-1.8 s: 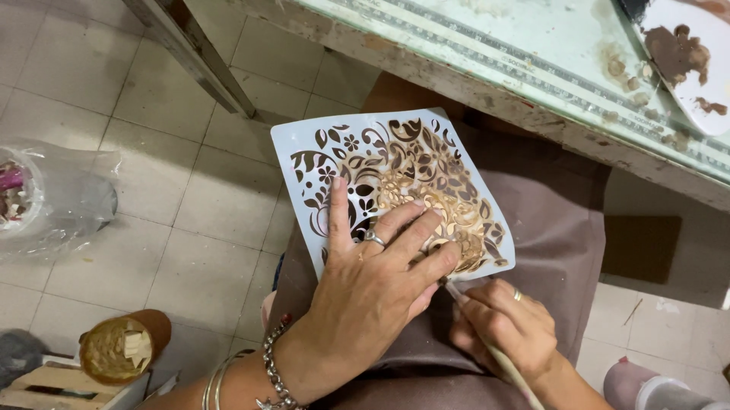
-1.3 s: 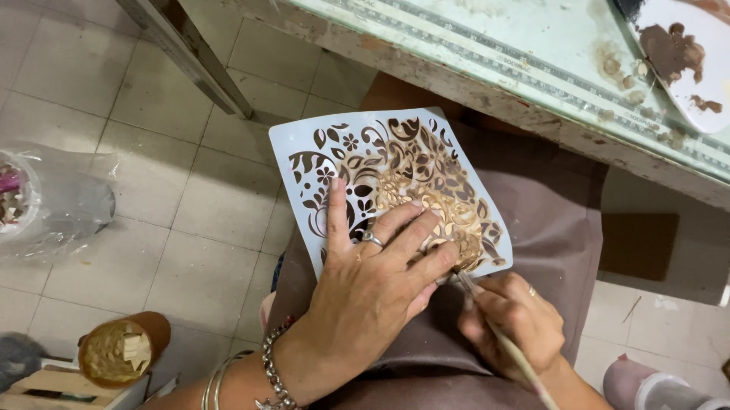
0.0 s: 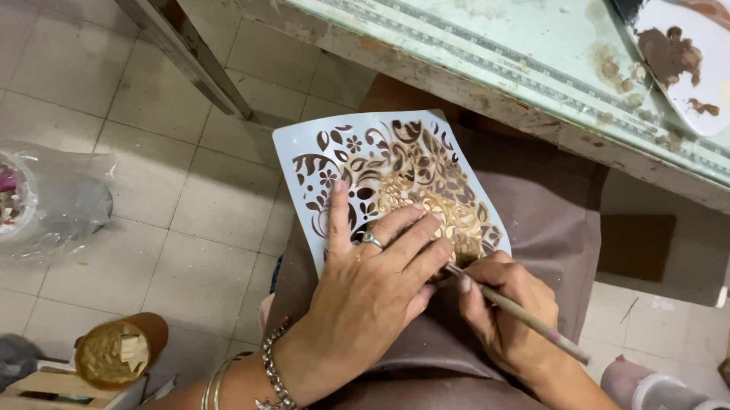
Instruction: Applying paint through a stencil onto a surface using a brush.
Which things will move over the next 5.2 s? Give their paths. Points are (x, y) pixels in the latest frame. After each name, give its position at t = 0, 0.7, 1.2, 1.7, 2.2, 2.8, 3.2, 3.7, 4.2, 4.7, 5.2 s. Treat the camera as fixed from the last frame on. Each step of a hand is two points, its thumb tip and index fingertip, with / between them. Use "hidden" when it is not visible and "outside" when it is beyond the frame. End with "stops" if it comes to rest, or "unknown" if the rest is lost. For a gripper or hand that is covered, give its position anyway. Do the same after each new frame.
wooden-handled paintbrush: (516, 311) (518, 304) (538, 298) (526, 311) (528, 308) (530, 313) (527, 309) (539, 307) (540, 287) (532, 278) (529, 276)
right hand: (467, 282)/(473, 277) (468, 278)/(477, 279) (486, 273)/(494, 274) (478, 285)/(483, 277) (482, 282)/(491, 282) (482, 285)/(488, 278) (482, 282)/(488, 279) (490, 280)/(497, 279) (488, 263)/(495, 261) (481, 255)/(488, 252) (479, 254)/(484, 252)

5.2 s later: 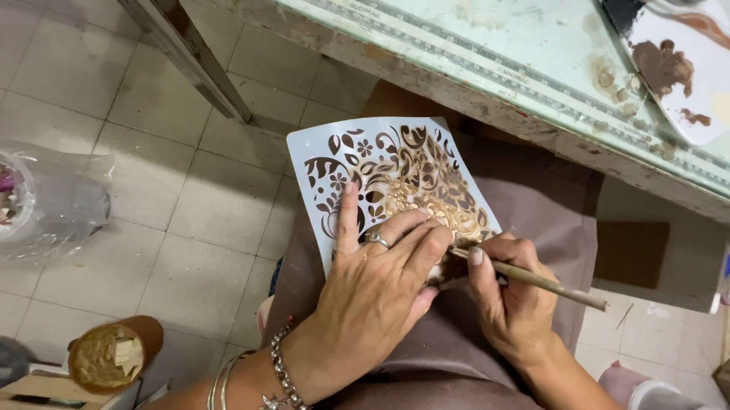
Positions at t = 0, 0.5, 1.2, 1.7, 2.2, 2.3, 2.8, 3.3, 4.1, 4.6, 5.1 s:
wooden-handled paintbrush: (527, 277) (528, 283) (538, 291) (525, 285) (523, 275) (522, 275) outside outside outside (680, 188) (540, 298)
white floral stencil sheet: (392, 200) (395, 201) (397, 199) (394, 200) (395, 199) (398, 200) (397, 203) (399, 200) (405, 208) (401, 204) (398, 199)
left hand: (426, 295)/(446, 241) (429, 296)/(449, 240) (429, 293)/(448, 243) (427, 289)/(450, 239) (430, 295)/(451, 241) (435, 295)/(456, 233) (430, 294)/(450, 238) (432, 294)/(451, 233) (440, 299)/(459, 237) (432, 296)/(453, 240) (430, 290)/(448, 237)
right hand: (479, 255)/(483, 254) (483, 261)/(489, 258) (490, 269)/(496, 268) (476, 263)/(482, 253) (479, 256)/(482, 250) (476, 254)/(479, 251) outside outside outside outside/(705, 179) (488, 281)/(490, 270)

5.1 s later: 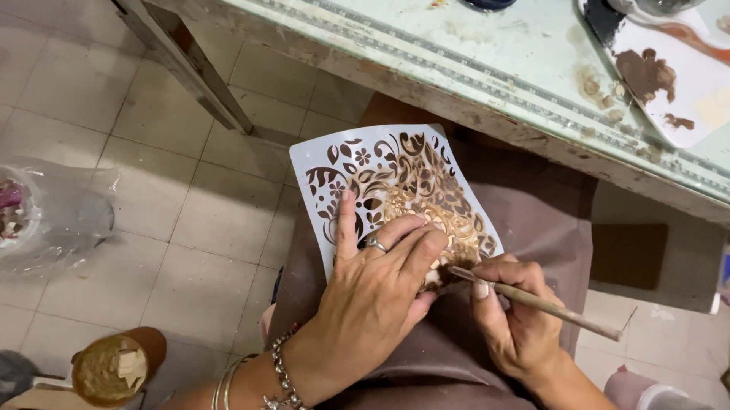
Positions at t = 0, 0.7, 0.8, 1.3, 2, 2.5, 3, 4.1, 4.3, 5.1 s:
wooden-handled paintbrush: (533, 302) (637, 259) (708, 227) (726, 134) (528, 304) (520, 291) (511, 292) (516, 280) (529, 266) (532, 289)
left hand: (427, 296)/(441, 245) (432, 300)/(447, 236) (433, 301)/(447, 236) (431, 303)/(445, 241) (425, 295)/(441, 243) (421, 296)/(438, 244) (417, 287)/(440, 242) (413, 286)/(442, 245) (426, 296)/(443, 244) (428, 299)/(444, 247)
right hand: (483, 287)/(484, 275) (586, 238)/(588, 239) (651, 203)/(647, 211) (679, 129)/(679, 138) (482, 287)/(484, 273) (471, 280)/(476, 269) (464, 280)/(468, 268) (467, 268)/(472, 259) (484, 259)/(487, 254) (489, 275)/(492, 268)

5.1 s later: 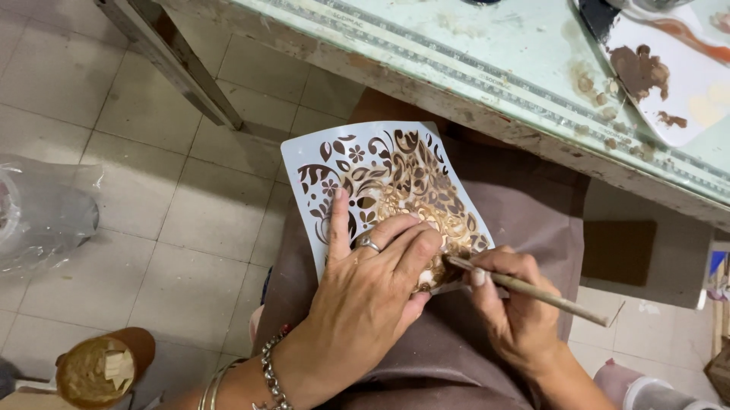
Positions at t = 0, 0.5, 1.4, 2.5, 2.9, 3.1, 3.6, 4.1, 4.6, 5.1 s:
wooden-handled paintbrush: (527, 290) (515, 314) (549, 268) (570, 251) (495, 261) (505, 254) (496, 278) (490, 280) (493, 268) (521, 243)
white floral stencil sheet: (386, 206) (387, 206) (371, 212) (357, 227) (354, 222) (353, 223) stops
left hand: (421, 301)/(437, 248) (421, 300)/(437, 243) (416, 305)/(427, 246) (402, 298)/(427, 270) (401, 292)/(423, 275) (397, 297)/(421, 277) (396, 301)/(421, 279) (390, 304)/(421, 280) (393, 303)/(425, 275) (399, 302)/(426, 272)
right hand: (483, 276)/(486, 268) (471, 294)/(476, 282) (500, 262)/(502, 257) (508, 247)/(509, 244) (449, 263)/(450, 251) (452, 256)/(453, 248) (447, 272)/(447, 262) (441, 278)/(443, 261) (448, 266)/(447, 253) (468, 246)/(470, 236)

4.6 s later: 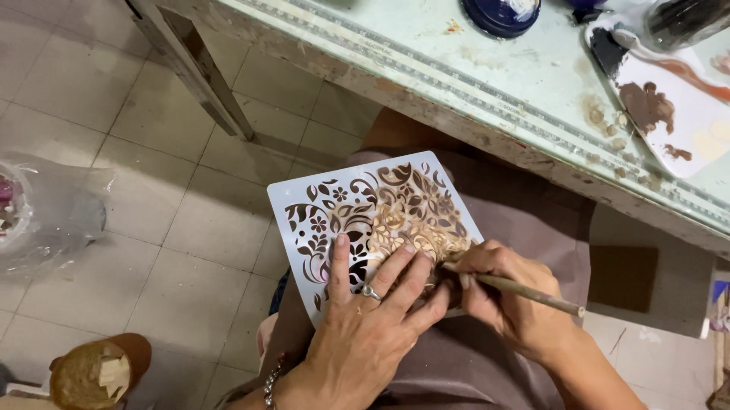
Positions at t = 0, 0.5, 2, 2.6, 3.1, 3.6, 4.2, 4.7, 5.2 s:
wooden-handled paintbrush: (511, 287) (537, 263) (516, 248) (518, 255) (524, 269) (539, 259) (541, 258) (542, 260) (530, 265)
right hand: (467, 283)/(466, 270) (485, 264)/(487, 255) (475, 257)/(474, 259) (477, 262)/(472, 263) (482, 272)/(481, 266) (496, 261)/(497, 257) (497, 261)/(496, 260) (496, 266)/(496, 264) (485, 268)/(482, 268)

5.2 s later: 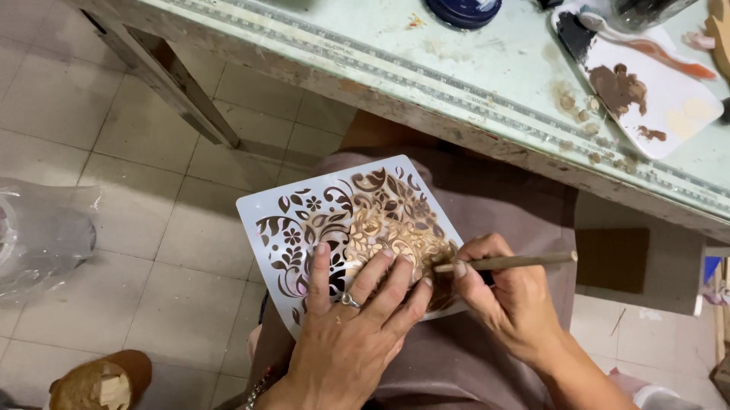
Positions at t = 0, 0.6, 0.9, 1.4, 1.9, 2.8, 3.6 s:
wooden-handled paintbrush: (505, 262) (489, 246) (542, 262) (574, 280) (514, 259) (503, 265) (521, 347)
left hand: (402, 314)/(424, 285) (404, 312)/(423, 286) (403, 316)/(424, 284) (405, 325)/(426, 284) (400, 322)/(420, 291) (410, 328)/(428, 281) (416, 322)/(431, 275)
right hand: (461, 268)/(459, 267) (449, 254)/(447, 254) (487, 262)/(487, 260) (524, 259)/(527, 250) (466, 289)/(474, 235) (462, 273)/(464, 239) (468, 325)/(475, 313)

